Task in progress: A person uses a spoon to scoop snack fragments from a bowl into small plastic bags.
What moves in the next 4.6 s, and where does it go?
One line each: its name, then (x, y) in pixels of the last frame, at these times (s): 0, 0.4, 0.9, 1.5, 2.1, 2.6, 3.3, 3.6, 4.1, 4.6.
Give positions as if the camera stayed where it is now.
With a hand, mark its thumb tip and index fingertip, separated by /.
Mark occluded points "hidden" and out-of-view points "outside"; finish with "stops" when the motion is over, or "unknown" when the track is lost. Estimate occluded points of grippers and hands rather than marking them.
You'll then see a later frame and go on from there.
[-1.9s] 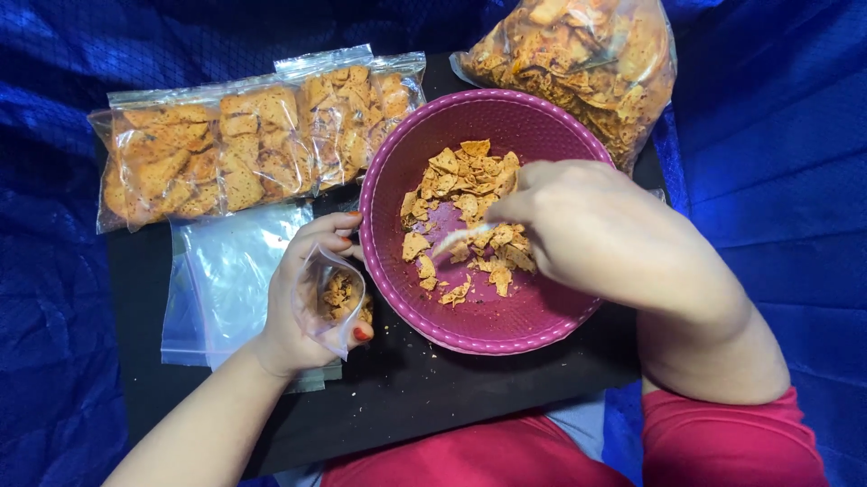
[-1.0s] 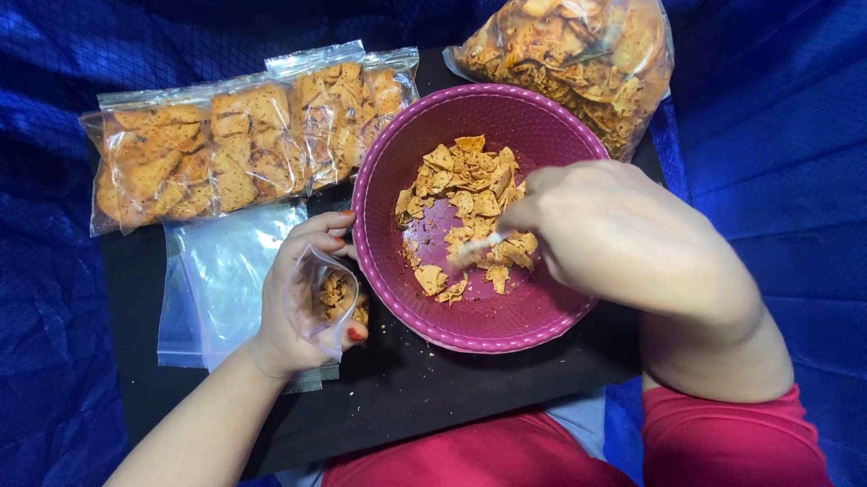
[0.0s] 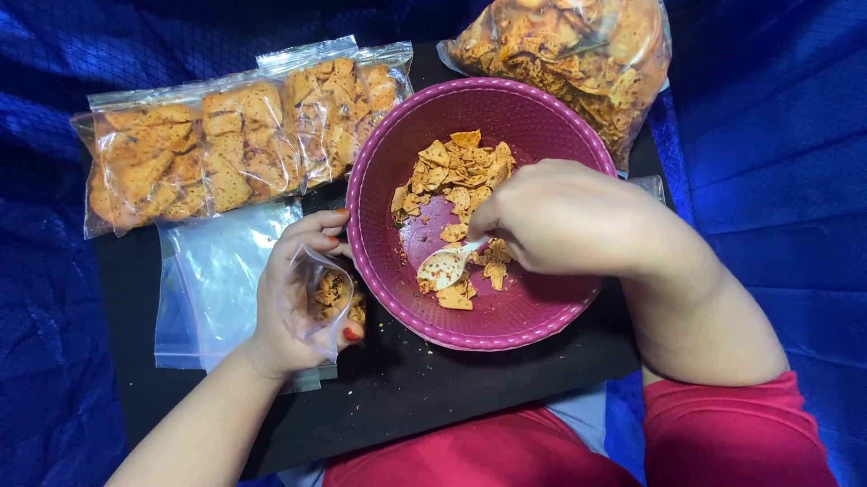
white plastic spoon: (451, 261) (453, 268) (433, 249) (348, 261) (436, 207) (434, 211) (436, 215) (437, 213) (437, 224) (432, 233)
left hand: (357, 331)/(334, 243) (357, 331)/(333, 242) (360, 335)/(332, 243) (360, 334)/(334, 245) (358, 332)/(333, 243) (376, 331)/(336, 248) stops
right hand: (520, 238)/(477, 240) (514, 223)/(475, 238) (523, 203)/(474, 212) (472, 248)/(413, 239) (537, 198)/(485, 181) (501, 206)/(482, 208) (507, 187)/(472, 190) (507, 183)/(473, 192) (504, 205)/(480, 215) (496, 200)/(468, 209)

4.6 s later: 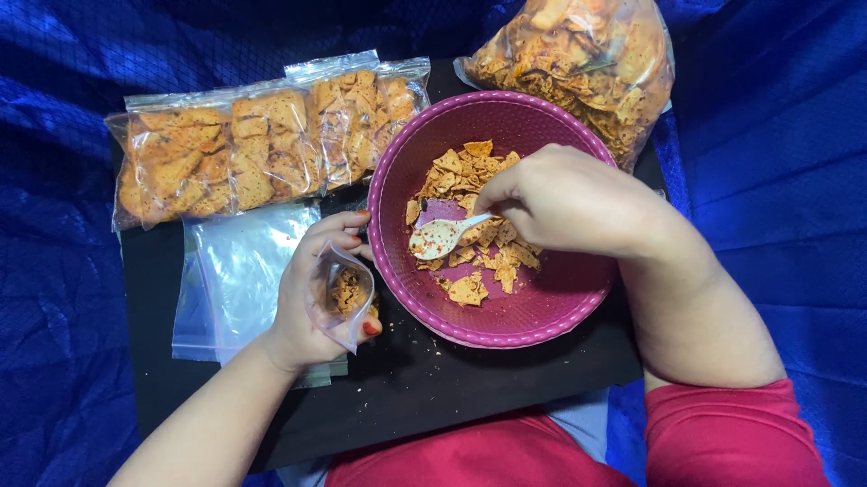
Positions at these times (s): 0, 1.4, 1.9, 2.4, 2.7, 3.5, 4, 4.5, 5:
white plastic spoon: (446, 234) (442, 212) (444, 235) (436, 199) (379, 242) (446, 246) (444, 253) stops
left hand: (390, 326)/(357, 248) (389, 324)/(356, 245) (389, 325)/(356, 246) (380, 326)/(355, 240) (378, 325)/(354, 231) (376, 326)/(354, 241) stops
right hand: (508, 204)/(480, 213) (505, 205)/(487, 215) (507, 217)/(489, 223) (523, 184)/(486, 175) (505, 236)/(445, 219) (518, 241)/(501, 238) (516, 242)/(509, 246) (503, 221)/(474, 223) (508, 212)/(478, 217)

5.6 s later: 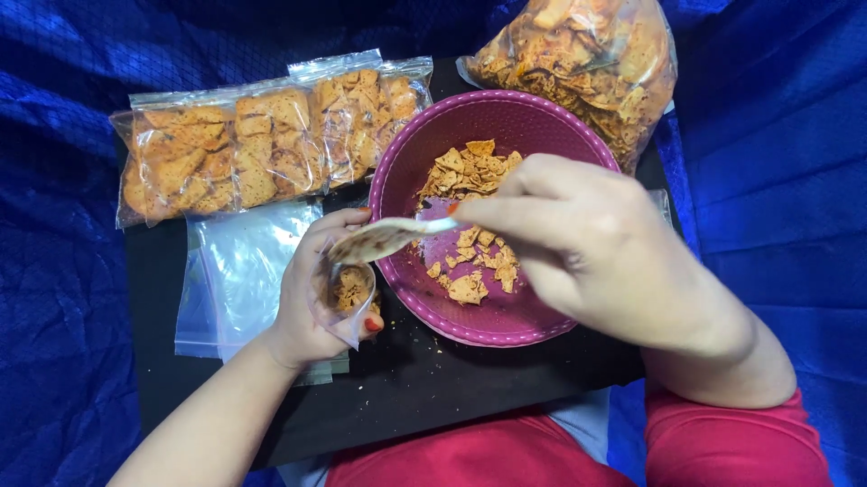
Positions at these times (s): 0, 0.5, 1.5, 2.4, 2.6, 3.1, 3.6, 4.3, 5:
white plastic spoon: (387, 235) (467, 250) (454, 210) (459, 269) (464, 272) (462, 256) (369, 248) (457, 188) (474, 232)
right hand: (512, 220)/(460, 212) (538, 245)/(526, 250) (516, 191)/(493, 194) (520, 245)/(508, 254) (517, 237)/(503, 251) (532, 214)/(499, 220) (484, 241)/(436, 231) (529, 220)/(497, 193) (557, 238)/(519, 233)

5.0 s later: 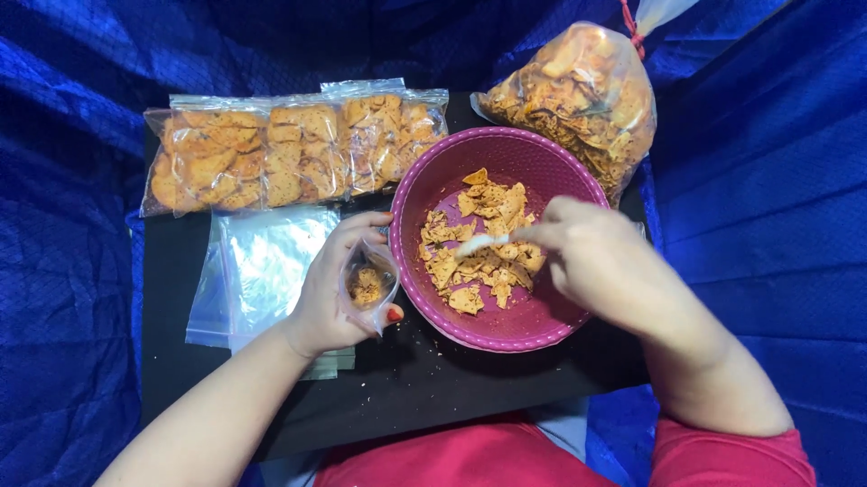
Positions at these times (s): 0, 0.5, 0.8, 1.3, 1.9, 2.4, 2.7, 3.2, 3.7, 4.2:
white plastic spoon: (484, 243) (482, 222) (472, 192) (456, 232) (464, 216) (407, 242) (471, 191) (463, 200) (492, 201) (511, 208)
right hand: (557, 252)/(523, 247) (552, 223)/(523, 217) (529, 217)/(503, 204) (518, 227)/(486, 224) (546, 215)/(512, 206) (531, 246)/(469, 224) (596, 201)/(533, 178) (535, 215)/(493, 190) (549, 230)/(539, 212) (579, 223)/(560, 219)

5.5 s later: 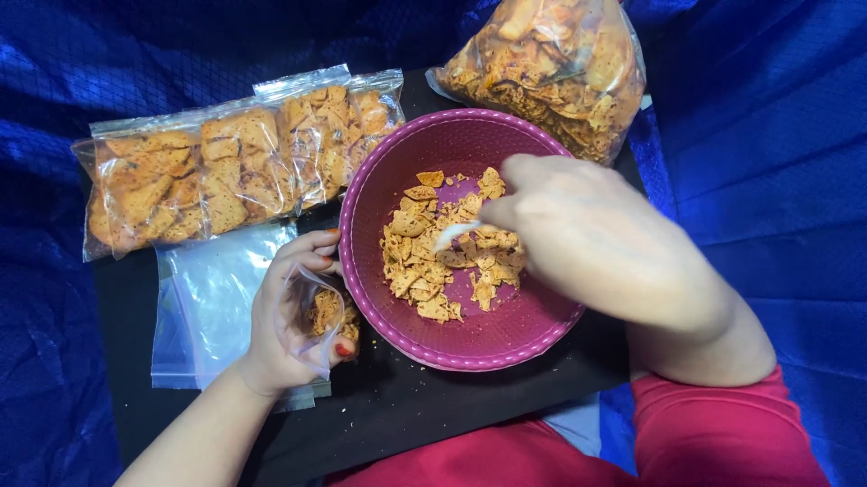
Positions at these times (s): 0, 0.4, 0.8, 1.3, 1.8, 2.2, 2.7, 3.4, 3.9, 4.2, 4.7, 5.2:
white plastic spoon: (457, 233) (458, 252) (439, 239) (434, 238) (437, 246) (427, 251) (431, 258) (421, 270) (416, 267) (419, 270) (333, 263) (545, 229)
right hand: (539, 240)/(498, 221) (528, 255)/(505, 243) (526, 244)/(499, 231) (509, 233)/(487, 232) (493, 221)/(467, 222) (479, 210)/(446, 221) (486, 211)/(454, 226) (473, 265)/(472, 267) (492, 238)/(446, 240) (494, 224)/(443, 236) (462, 246)/(403, 237) (597, 228)/(600, 238)

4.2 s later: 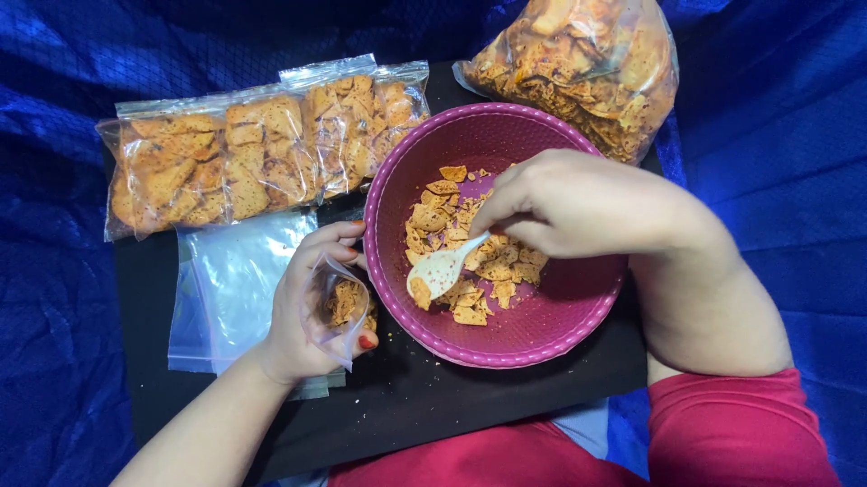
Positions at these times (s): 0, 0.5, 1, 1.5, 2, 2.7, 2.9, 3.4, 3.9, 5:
white plastic spoon: (444, 266) (369, 254) (572, 232) (482, 261) (515, 264) (453, 281) (461, 299) (447, 287) (467, 233) (437, 242)
left hand: (374, 340)/(351, 253) (375, 339)/(350, 241) (378, 343)/(349, 258) (385, 339)/(350, 259) (387, 337)/(352, 262) (388, 333)/(353, 259) (387, 336)/(351, 259) (395, 362)/(370, 265) (385, 353)/(356, 258) (395, 356)/(350, 263)
right hand: (523, 224)/(470, 233) (498, 244)/(441, 232) (627, 232)/(630, 243) (554, 275)/(531, 256) (588, 294)/(560, 274) (511, 301)/(488, 292) (529, 303)/(501, 300) (545, 284)/(505, 275) (558, 252)/(532, 230) (511, 272)/(486, 255)

